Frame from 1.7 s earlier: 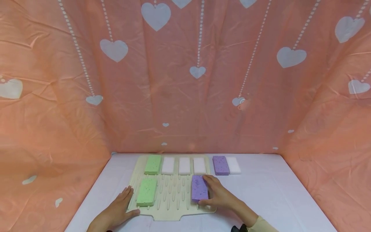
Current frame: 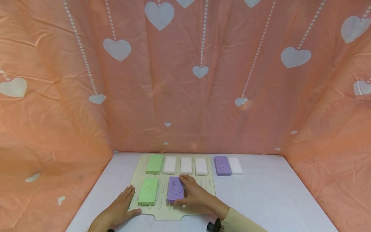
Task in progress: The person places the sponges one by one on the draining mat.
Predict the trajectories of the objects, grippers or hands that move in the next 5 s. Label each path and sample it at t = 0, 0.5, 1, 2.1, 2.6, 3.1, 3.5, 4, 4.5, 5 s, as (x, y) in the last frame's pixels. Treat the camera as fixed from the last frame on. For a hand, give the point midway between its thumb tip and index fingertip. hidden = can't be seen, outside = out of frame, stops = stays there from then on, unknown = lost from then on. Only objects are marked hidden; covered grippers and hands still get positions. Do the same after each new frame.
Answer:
right hand: (175, 190) (171, 189) (168, 189) (175, 185) (187, 181) (196, 178) (204, 176) (212, 175) (219, 171) (225, 166)

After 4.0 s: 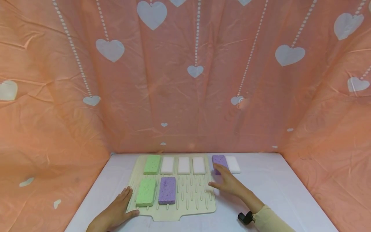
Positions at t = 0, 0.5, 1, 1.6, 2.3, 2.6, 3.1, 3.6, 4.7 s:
white sponge: (233, 164) (233, 164) (233, 164) (233, 164) (233, 164) (233, 164) (235, 164) (233, 165) (218, 172)
right hand: (209, 174) (217, 170) (222, 165) (225, 163) (229, 165) (231, 166) (233, 166) (231, 168) (217, 173)

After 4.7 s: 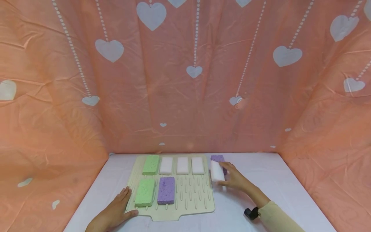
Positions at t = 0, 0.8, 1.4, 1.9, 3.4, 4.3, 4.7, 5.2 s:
white sponge: (217, 171) (204, 178) (198, 183) (191, 187) (185, 191) stops
right hand: (216, 173) (203, 179) (196, 184) (188, 187) (185, 187) (206, 172) (213, 169) (217, 165)

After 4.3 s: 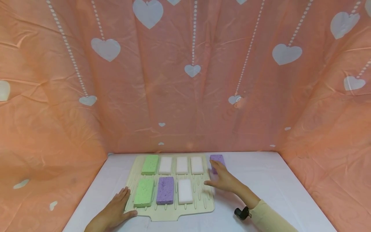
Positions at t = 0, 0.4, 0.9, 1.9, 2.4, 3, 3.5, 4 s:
right hand: (206, 171) (212, 168) (216, 164) (217, 163) (217, 164) (216, 163) (214, 163) (214, 167)

